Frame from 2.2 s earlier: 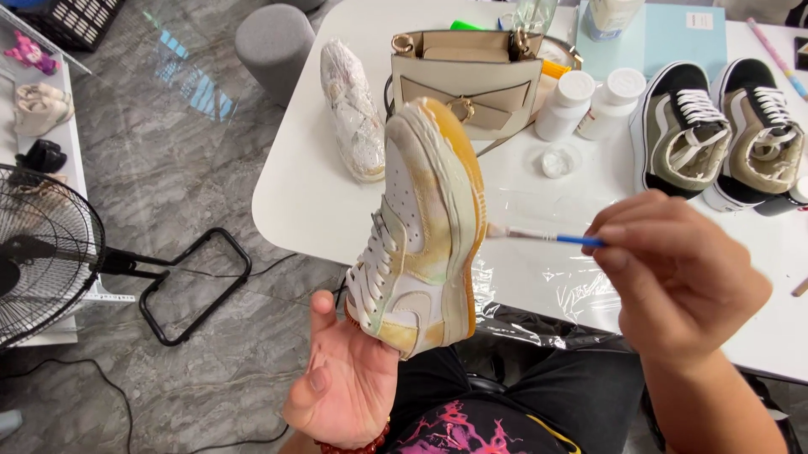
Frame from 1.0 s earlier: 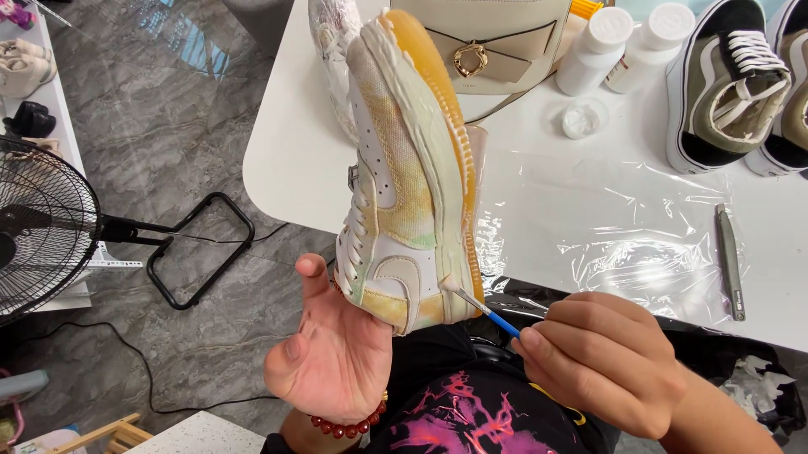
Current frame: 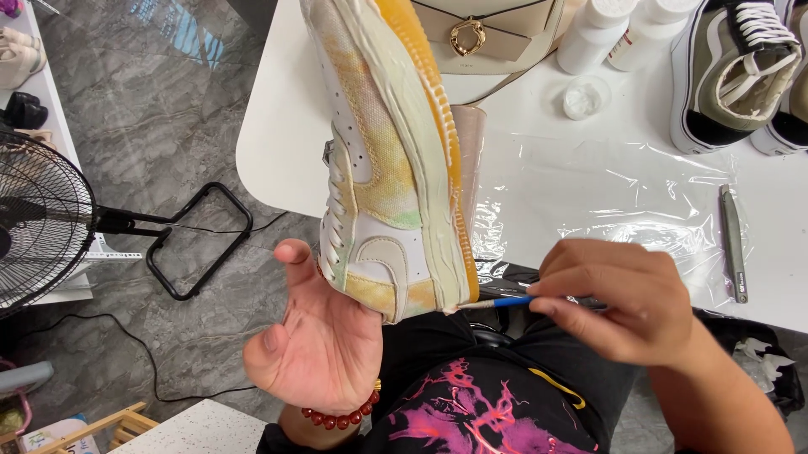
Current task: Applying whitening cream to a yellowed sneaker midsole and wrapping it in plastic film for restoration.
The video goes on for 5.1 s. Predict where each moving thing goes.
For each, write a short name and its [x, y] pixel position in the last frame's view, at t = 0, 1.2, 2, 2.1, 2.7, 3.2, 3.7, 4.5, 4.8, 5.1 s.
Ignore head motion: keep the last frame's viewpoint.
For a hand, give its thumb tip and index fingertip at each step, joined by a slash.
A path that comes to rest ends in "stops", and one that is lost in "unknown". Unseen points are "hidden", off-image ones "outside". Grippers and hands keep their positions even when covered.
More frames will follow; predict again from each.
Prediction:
white and yellow sneaker: [389, 164] [396, 170] [390, 170] [389, 171] [379, 160] [375, 157] [368, 157] [379, 162] [377, 164] [383, 164]
small blue-handled brush: [502, 301] [518, 269] [500, 295] [502, 303] [493, 324] [489, 314] [497, 301] [503, 286] [515, 267] [504, 250]
right hand: [541, 303]/[544, 291] [554, 261]/[571, 250] [525, 294]/[537, 291] [528, 304]/[539, 302] [519, 332]/[531, 331] [515, 315]/[528, 305] [528, 304]/[537, 291] [534, 274]/[538, 288] [554, 258]/[557, 274] [548, 241]/[552, 245]

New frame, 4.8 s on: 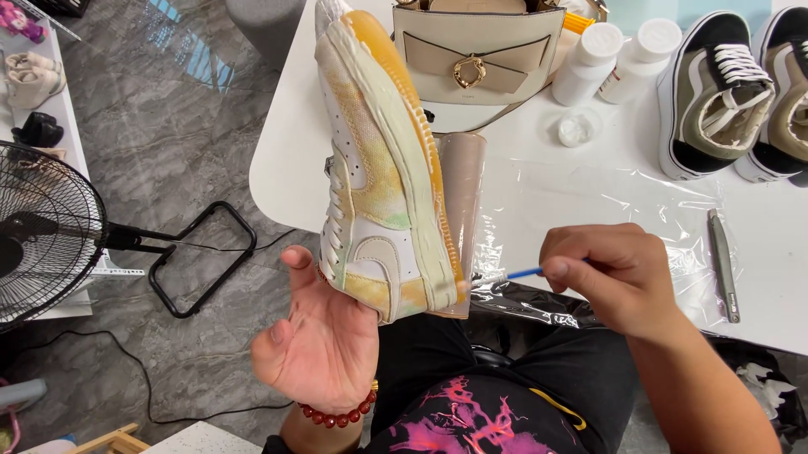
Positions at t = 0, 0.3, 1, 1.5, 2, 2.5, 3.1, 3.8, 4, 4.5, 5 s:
white and yellow sneaker: [384, 177] [390, 177] [397, 184] [382, 185] [620, 142] [706, 240] [716, 221] [660, 229] [638, 228] [601, 232] [590, 234]
small blue-handled brush: [513, 275] [502, 258] [507, 252] [626, 106] [598, 131] stops
silver and red utility knife: [722, 265] [722, 265] [722, 265] [722, 265] [722, 265] [722, 265] [713, 244] [714, 239] [713, 239] [710, 243] [707, 242]
left hand: [279, 325]/[294, 267] [283, 327]/[298, 266] [286, 330]/[302, 264] [274, 331]/[285, 270] [454, 283]/[452, 157] [660, 241]/[659, 191] [662, 201]/[659, 158] [641, 214]/[636, 183] [630, 216]/[620, 184] [592, 233]/[570, 192] [521, 215]/[516, 180]
right hand: [549, 267]/[552, 283] [543, 251]/[547, 254] [544, 239]/[554, 246] [652, 105]/[648, 126] [684, 110]/[672, 127] [721, 253]/[739, 242] [693, 263]/[716, 252] [700, 262]/[716, 264] [701, 262]/[717, 265] [699, 267]/[720, 262] [700, 272]/[720, 260]

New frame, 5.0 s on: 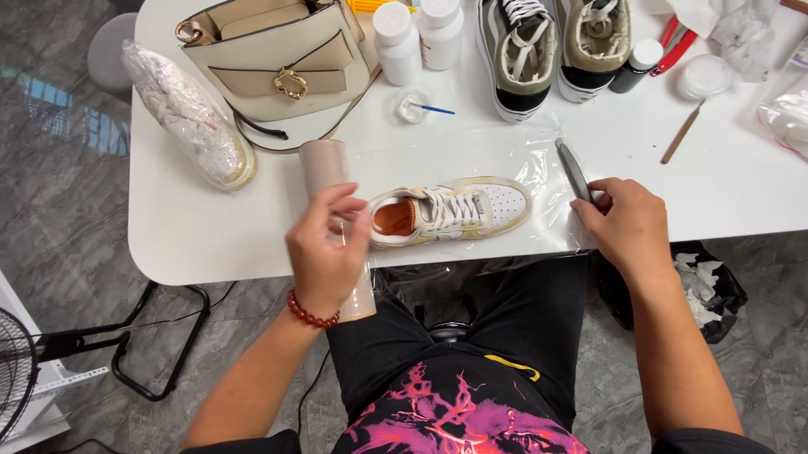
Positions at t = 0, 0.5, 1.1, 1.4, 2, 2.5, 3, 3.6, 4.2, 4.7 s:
white and yellow sneaker: [444, 212] [430, 214] [426, 217] [419, 215] [446, 206] [457, 205] [477, 198] [533, 167] stops
roll of plastic film: [331, 202] [311, 231] [289, 237] [291, 236] [313, 209] stops
clear plastic film sheet: [473, 246] [473, 246] [473, 246] [473, 246] [473, 246] [473, 246] [473, 246] [523, 194] [514, 189] [516, 187]
silver and red utility knife: [574, 175] [578, 193] [578, 193] [578, 193] [578, 193] [580, 171] [629, 173] [710, 138] stops
left hand: [373, 217]/[361, 185] [332, 225]/[332, 197] [318, 243]/[274, 199] [311, 239]/[270, 199] [336, 232]/[291, 179] [436, 248]/[447, 197] [468, 230]/[484, 195] [519, 138]/[516, 116] [472, 118]/[476, 111] [487, 122]/[488, 121]
right hand: [577, 205]/[592, 187] [439, 251]/[417, 224] [439, 238]/[409, 225] [422, 246]/[397, 231] [415, 251]/[393, 231] [579, 187]/[588, 169] [622, 199]/[628, 182] [582, 231]/[605, 224] stops

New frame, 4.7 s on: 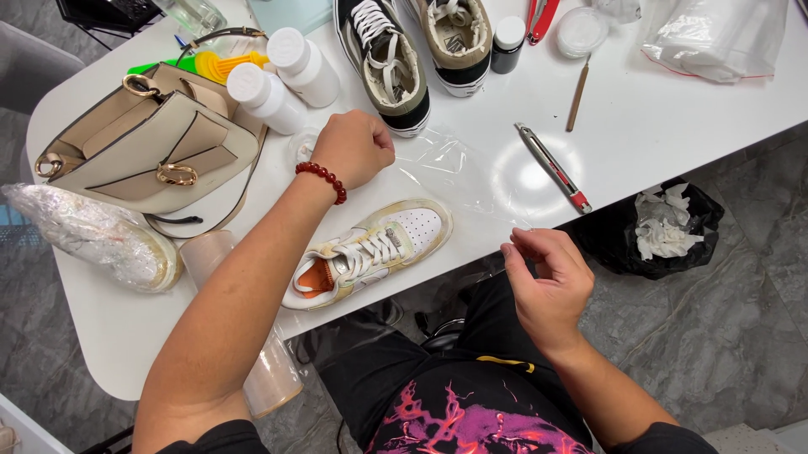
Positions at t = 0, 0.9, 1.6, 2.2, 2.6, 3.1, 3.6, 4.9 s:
white and yellow sneaker: [366, 255] [366, 255] [366, 255] [325, 283] [328, 283] [345, 277] [351, 265] [380, 225]
clear plastic film sheet: [448, 195] [443, 197] [433, 216] [416, 215] [410, 214] [402, 218] [408, 214] [386, 238]
left hand: [385, 156]/[386, 153] [385, 194]/[393, 191] [397, 231]/[403, 227] [418, 267]/[413, 225] [411, 260]/[427, 221] [422, 271]/[438, 231] [411, 260]/[417, 230] [424, 269]/[417, 241]
right hand: [506, 246]/[513, 232] [475, 247]/[459, 212] [419, 208]/[416, 198] [415, 206]/[408, 198] [414, 211]/[410, 205] [405, 212]/[403, 209] [462, 231]/[426, 145] [432, 212]/[412, 201]

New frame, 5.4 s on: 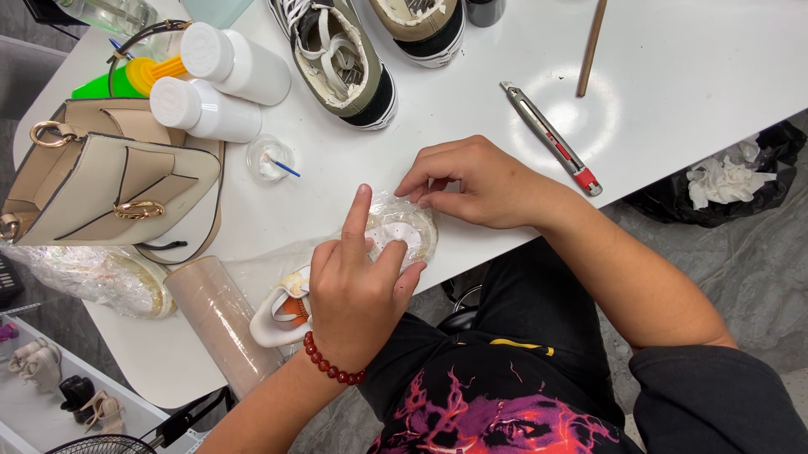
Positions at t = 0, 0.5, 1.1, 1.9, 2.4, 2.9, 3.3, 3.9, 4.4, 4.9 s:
white and yellow sneaker: [331, 270] [331, 270] [339, 266] [351, 264] [351, 274] [355, 270] [354, 264] [352, 263] [354, 264] [362, 252]
clear plastic film sheet: [398, 212] [408, 208] [410, 205] [414, 206] [424, 204] [438, 224] [450, 224] [443, 227] [441, 215] [445, 212]
left hand: [418, 270]/[397, 248] [416, 268]/[395, 230] [420, 265]/[396, 205] [421, 259]/[383, 184] [350, 303]/[301, 247] [328, 317]/[303, 288] [331, 313]/[299, 283] [333, 314]/[293, 277] [335, 317]/[293, 273] [328, 319]/[283, 273]
right hand: [424, 204]/[402, 196] [435, 190]/[398, 166] [437, 194]/[398, 155] [437, 194]/[407, 160] [482, 184]/[454, 147] [498, 221]/[461, 195] [524, 218]/[499, 212] [501, 236]/[480, 217] [483, 228]/[461, 161] [507, 239]/[471, 169]

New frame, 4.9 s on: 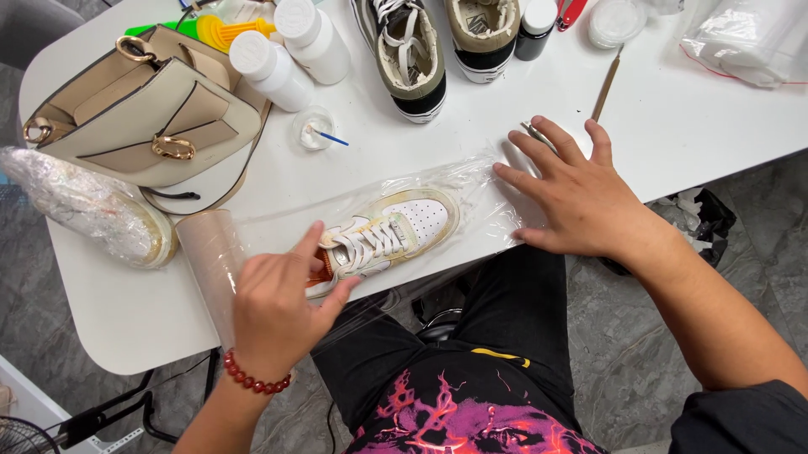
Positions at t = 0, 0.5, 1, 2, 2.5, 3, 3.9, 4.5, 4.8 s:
white and yellow sneaker: [372, 240] [372, 240] [372, 240] [372, 240] [375, 228] [374, 224] [409, 214] [399, 235] [399, 235]
roll of plastic film: [220, 284] [220, 284] [220, 284] [220, 284] [220, 284] [220, 284] [220, 284] [220, 284] [232, 302]
clear plastic film sheet: [470, 202] [480, 200] [479, 188] [482, 184] [465, 185] [466, 181] [454, 144] [435, 165] [415, 172]
left hand: [354, 279]/[324, 223] [469, 150]/[459, 139] [461, 106]/[457, 109] [459, 89]/[453, 86] [353, 245]/[328, 212] [354, 252]/[349, 221] [405, 242]/[395, 234] [256, 252]/[240, 238] [244, 283]/[194, 262]
right hand: [521, 234]/[501, 165] [540, 215]/[555, 213] [552, 215]/[559, 211] [553, 231]/[552, 235] [550, 226]/[560, 224] [508, 230]/[516, 196] [509, 232]/[527, 189] [561, 224]/[583, 214] [536, 240]/[562, 226]

